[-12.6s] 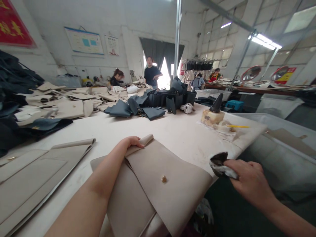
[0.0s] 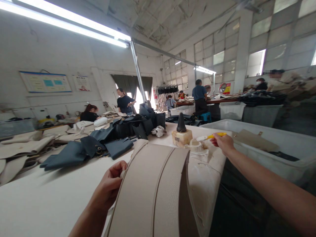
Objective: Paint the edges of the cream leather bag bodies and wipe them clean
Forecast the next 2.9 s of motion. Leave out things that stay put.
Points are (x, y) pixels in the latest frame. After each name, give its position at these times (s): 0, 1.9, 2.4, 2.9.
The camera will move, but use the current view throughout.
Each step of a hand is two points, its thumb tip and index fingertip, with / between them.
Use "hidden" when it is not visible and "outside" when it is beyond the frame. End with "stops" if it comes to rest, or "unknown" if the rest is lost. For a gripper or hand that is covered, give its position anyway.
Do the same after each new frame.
cream leather bag body: (153, 191) (169, 208) stops
yellow-handled brush: (211, 137) (216, 167) (221, 192) (213, 167)
left hand: (130, 182)/(124, 174) (150, 175)/(155, 159) stops
right hand: (211, 134)/(209, 136) (212, 159)/(216, 167) (216, 181)/(225, 198) (208, 161)/(214, 170)

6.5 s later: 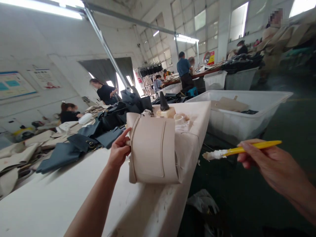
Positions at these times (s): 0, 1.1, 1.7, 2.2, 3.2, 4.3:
cream leather bag body: (154, 149) (158, 167) stops
yellow-handled brush: (239, 150) (192, 151) (192, 147) (198, 162) (196, 169) (205, 173)
left hand: (132, 148)/(130, 128) (136, 162)/(132, 143) (138, 162)/(134, 144) stops
right hand: (240, 143)/(237, 148) (186, 146)/(192, 153) (186, 140)/(192, 147) (191, 155)/(198, 164) (189, 160)/(197, 170) (201, 164)/(203, 173)

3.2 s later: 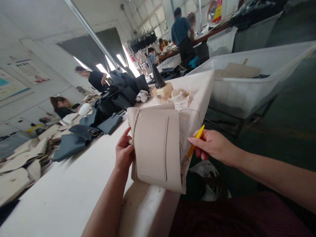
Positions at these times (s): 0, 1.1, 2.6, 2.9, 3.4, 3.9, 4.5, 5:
cream leather bag body: (156, 147) (156, 147) (152, 148) (151, 151) (143, 132) (146, 140) (148, 141) (147, 143)
yellow-handled brush: (194, 145) (202, 149) (235, 174) (221, 170) (258, 153) (206, 167) (213, 189) (206, 163)
left hand: (137, 145)/(130, 128) (136, 146)/(130, 129) (129, 159)/(119, 130) (131, 166)/(116, 132) (126, 139)/(104, 116) (130, 149)/(113, 131) (131, 150)/(115, 130) (129, 153)/(112, 133)
right hand: (185, 137)/(195, 146) (197, 140)/(201, 149) (235, 168)/(231, 175) (219, 165)/(218, 171) (263, 146)/(249, 150) (209, 167)/(207, 169) (213, 197)/(208, 185) (202, 165)/(201, 164)

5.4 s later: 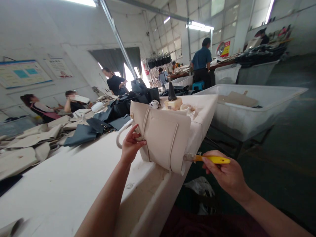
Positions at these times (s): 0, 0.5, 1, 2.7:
cream leather bag body: (161, 137) (160, 140) (157, 145) hidden
yellow-handled brush: (205, 159) (204, 163) (208, 151) (195, 100)
left hand: (147, 143)/(137, 125) (144, 148)/(133, 130) (141, 157)/(128, 137) unknown
right hand: (203, 159)/(202, 161) (203, 160)/(203, 165) (202, 149)/(204, 155) (193, 94)/(193, 99)

